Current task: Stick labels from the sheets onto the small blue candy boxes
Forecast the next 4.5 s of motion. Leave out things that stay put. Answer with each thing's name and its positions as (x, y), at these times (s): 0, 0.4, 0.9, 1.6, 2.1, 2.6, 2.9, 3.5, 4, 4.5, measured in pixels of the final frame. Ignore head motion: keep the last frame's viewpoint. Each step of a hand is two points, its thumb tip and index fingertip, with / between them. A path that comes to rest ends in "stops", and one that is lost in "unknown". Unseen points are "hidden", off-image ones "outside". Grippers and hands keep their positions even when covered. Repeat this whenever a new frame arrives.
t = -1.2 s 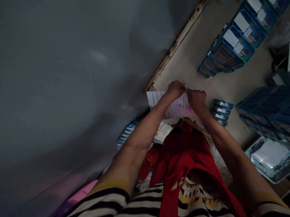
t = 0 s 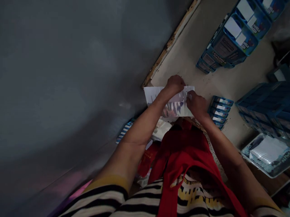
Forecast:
white label sheet: (170, 102) (178, 103) (175, 98) (178, 95) (182, 96) stops
small shiny label: hidden (203, 95) (192, 94) (214, 108) (214, 125) (213, 125) (211, 125) (214, 124) stops
small shiny label: hidden (202, 106) (190, 106) (204, 124) (214, 137) (215, 135) (216, 134) (217, 133) (220, 136) (212, 134)
left hand: (179, 87)/(183, 86) (190, 90)/(194, 90) (187, 95)/(189, 91) (200, 112)/(191, 95) (210, 120)/(207, 118) (209, 124)/(206, 124) (209, 123)/(205, 123) (204, 117)/(201, 118) (217, 133)/(212, 132) (208, 133)/(205, 133)
right hand: (189, 98)/(189, 94) (206, 96)/(205, 97) (198, 94)/(197, 93) (216, 108)/(215, 109) (218, 128)/(217, 129) (218, 125)/(216, 125) (216, 124)/(214, 124) (223, 124)/(225, 128) (227, 125)/(225, 129) (217, 133)/(223, 132)

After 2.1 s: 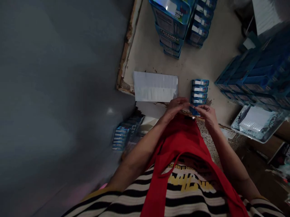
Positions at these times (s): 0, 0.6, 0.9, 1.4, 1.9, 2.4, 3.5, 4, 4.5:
pack of small blue candy boxes: (199, 97) (199, 97) (199, 97) (199, 97) (199, 97) (199, 97) (199, 97) (209, 86) outside
small shiny label: (194, 117) (198, 116) (199, 115) (202, 114) (201, 115) (196, 116) (195, 112) hidden hidden
left hand: (189, 103)/(187, 102) (192, 107)/(190, 109) (192, 106)/(189, 108) (188, 103)/(185, 105) (199, 113)/(196, 114) (192, 116)/(189, 117) (189, 110)/(186, 109) (207, 79)/(207, 78) outside
right hand: (195, 107)/(196, 109) (201, 107)/(200, 107) (199, 106)/(199, 107) (205, 104)/(208, 108) (204, 103)/(206, 108) (200, 113)/(206, 112) (200, 110)/(203, 107) (210, 89)/(209, 86) unknown

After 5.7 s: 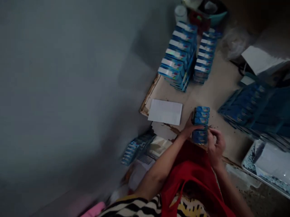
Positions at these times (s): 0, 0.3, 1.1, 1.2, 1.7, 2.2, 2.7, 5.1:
white label sheet: (165, 112) (164, 112) (165, 114) (164, 113) (161, 120) (163, 126) (166, 125) (170, 120)
right hand: (207, 132)/(207, 129) (182, 110)/(182, 105) (176, 115)/(178, 109) (176, 115)/(178, 110) (179, 114)/(179, 113) (173, 112)/(173, 108) (173, 110)/(175, 111) (158, 113)/(154, 108)

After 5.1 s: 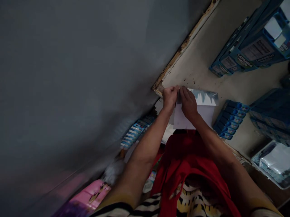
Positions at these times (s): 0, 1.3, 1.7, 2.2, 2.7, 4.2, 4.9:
white label sheet: (194, 108) (190, 100) (185, 99) stops
small shiny label: hidden (190, 103) (224, 113) (223, 115) (217, 113) (235, 121) (236, 106)
small shiny label: hidden hidden hidden hidden hidden (237, 139) (236, 119)
right hand: (184, 98)/(178, 89) (198, 104)/(195, 106) (224, 112)/(223, 110) (226, 117)/(221, 111) (218, 120)/(221, 110) (240, 123)/(237, 126) (243, 107)/(240, 110)

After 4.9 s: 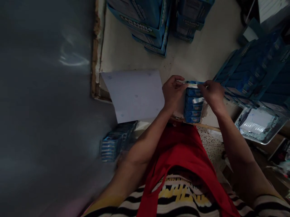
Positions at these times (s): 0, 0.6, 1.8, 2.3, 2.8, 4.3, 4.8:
white label sheet: (135, 96) (135, 96) (135, 96) (135, 96) (135, 96) (150, 101) (147, 102)
small shiny label: (198, 100) (198, 97) (193, 102) (192, 95) (193, 93) stops
left hand: (188, 83)/(184, 82) (188, 83)/(184, 81) (187, 96)/(185, 100) (185, 91)/(183, 96) (186, 89)/(184, 93) (135, 94)/(134, 86) (118, 83)/(117, 88)
right hand: (200, 84)/(201, 88) (198, 84)/(202, 87) (197, 103)/(203, 93) unknown

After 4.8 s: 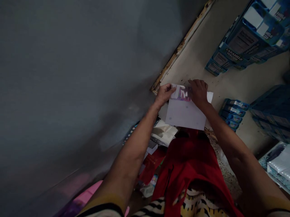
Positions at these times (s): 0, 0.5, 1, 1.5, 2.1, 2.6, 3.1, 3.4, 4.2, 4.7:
white label sheet: (188, 107) (193, 106) (189, 96) (191, 95) stops
small shiny label: hidden hidden (194, 102) (218, 123) (229, 117) stops
small shiny label: hidden hidden hidden hidden (227, 132) (230, 128) (234, 133) (228, 132) (225, 123) (228, 122)
left hand: (177, 87)/(174, 90) (177, 89)/(177, 91) (176, 80)/(171, 77) (214, 118)/(209, 118) (224, 114)/(220, 115) (220, 113)/(216, 111) (234, 134)/(226, 129) (226, 129)/(219, 129) (224, 120)/(218, 119) (202, 88)/(200, 84)
right hand: (191, 88)/(189, 83) (185, 98)/(180, 87) (196, 106)/(195, 108) (222, 126)/(219, 126) (234, 117)/(231, 119) (234, 117)/(239, 123) (245, 122)/(242, 126) (236, 130)/(240, 128) (232, 124)/(240, 124) (240, 125)/(242, 122)

